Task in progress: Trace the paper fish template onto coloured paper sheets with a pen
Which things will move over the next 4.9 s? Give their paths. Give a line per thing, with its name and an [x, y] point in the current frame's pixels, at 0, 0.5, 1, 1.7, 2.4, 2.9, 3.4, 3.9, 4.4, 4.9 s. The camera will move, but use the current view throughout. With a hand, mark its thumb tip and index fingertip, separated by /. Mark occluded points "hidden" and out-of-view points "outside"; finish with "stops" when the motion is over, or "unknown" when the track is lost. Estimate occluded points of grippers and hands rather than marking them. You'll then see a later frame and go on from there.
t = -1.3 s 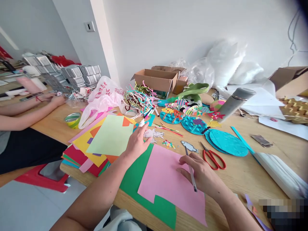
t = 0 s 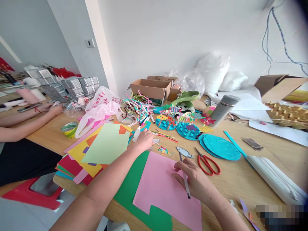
pen: [185, 176] [185, 176] [184, 176] [184, 176] [193, 173] [198, 168] [197, 169] [201, 168] [206, 165] [198, 167]
large white paper fish template: [156, 140] [155, 139] [154, 135] [153, 132] [157, 140] [176, 168] [177, 169] [152, 140] [147, 138] [147, 138]
left hand: [154, 143]/[152, 141] [154, 141]/[152, 141] [151, 134]/[152, 136] [148, 130]/[150, 132] [157, 143]/[161, 143] [168, 170]/[176, 167] [170, 169]/[178, 163] [148, 143]/[152, 138] [148, 148]/[147, 146] [149, 149]/[147, 146]
right hand: [175, 173]/[175, 171] [175, 173]/[176, 171] [175, 174]/[175, 172] [174, 174]/[175, 172] [180, 164]/[179, 165] [183, 160]/[185, 163] [180, 165]/[183, 163] [185, 158]/[186, 161] [190, 155]/[191, 160] [183, 160]/[186, 162]

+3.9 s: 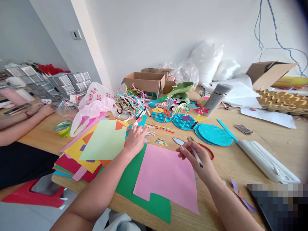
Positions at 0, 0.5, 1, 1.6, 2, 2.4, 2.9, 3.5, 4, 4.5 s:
pen: [196, 155] [200, 152] [193, 154] [192, 154] [196, 153] [198, 151] [194, 157] [204, 150] [204, 158] [202, 160]
small white paper fish template: [146, 141] [146, 140] [147, 140] [160, 144] [176, 152] [181, 153] [186, 159] stops
left hand: [144, 136]/[148, 131] [145, 141]/[145, 139] [146, 142]/[144, 139] [159, 143]/[157, 141] [180, 151]/[174, 148] [179, 150]/[178, 146] [181, 164]/[188, 162] [179, 167]/[184, 164] stops
right hand: [181, 147]/[182, 150] [186, 144]/[186, 148] [179, 149]/[182, 151] [176, 152]/[179, 150] [179, 151]/[184, 148] [183, 150]/[188, 149] [188, 156]/[189, 153] [196, 148]/[196, 148] [198, 157]/[192, 156] [198, 159]/[191, 159]

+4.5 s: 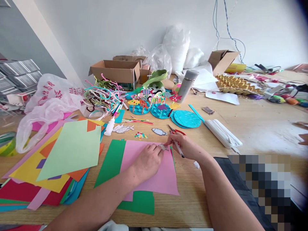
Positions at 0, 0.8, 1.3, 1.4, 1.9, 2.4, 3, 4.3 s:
pen: [178, 146] [182, 141] [179, 144] [178, 146] [176, 146] [176, 146] [183, 136] [170, 136]
right hand: [175, 145]/[169, 147] [177, 141]/[173, 142] [175, 144]/[170, 146] [174, 145]/[169, 146] [174, 146]/[169, 147] [173, 145]/[168, 146] [174, 132]/[172, 130] [161, 134]/[165, 140]

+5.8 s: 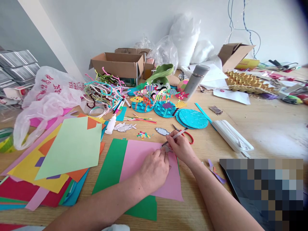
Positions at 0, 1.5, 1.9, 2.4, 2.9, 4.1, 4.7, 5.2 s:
right hand: [166, 135]/[170, 142] [170, 134]/[172, 140] [167, 135]/[171, 142] [168, 135]/[171, 141] [170, 135]/[173, 140] stops

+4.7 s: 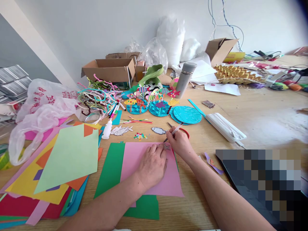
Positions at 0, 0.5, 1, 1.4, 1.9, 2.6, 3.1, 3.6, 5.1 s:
pen: [172, 133] [172, 133] [174, 132] [174, 133] [175, 133] [175, 133] [174, 133] [173, 133] [178, 138]
right hand: [167, 132]/[170, 137] [167, 132]/[170, 138] [168, 133]/[170, 138] [170, 133]/[172, 138] [170, 133]/[173, 138] [170, 133]/[173, 139] [171, 134]/[173, 138] [169, 135]/[170, 139] [177, 135]/[178, 141]

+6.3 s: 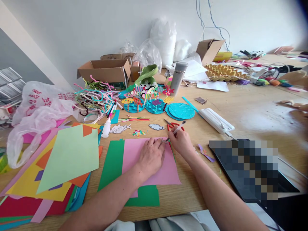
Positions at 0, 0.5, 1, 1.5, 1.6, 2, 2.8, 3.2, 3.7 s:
pen: [175, 132] [176, 131] [176, 132] [180, 130] [181, 130] [181, 129] [162, 128] stops
left hand: [165, 150]/[166, 143] [164, 150]/[166, 143] [164, 150]/[167, 143] [163, 150]/[166, 142] [160, 151]/[165, 140] [158, 152]/[165, 142] [162, 155]/[164, 146] stops
right hand: [170, 132]/[172, 137] [170, 132]/[172, 137] [171, 133]/[173, 137] [173, 130]/[175, 135] [173, 130]/[175, 135] [170, 128]/[173, 134] [156, 128]/[159, 133] stops

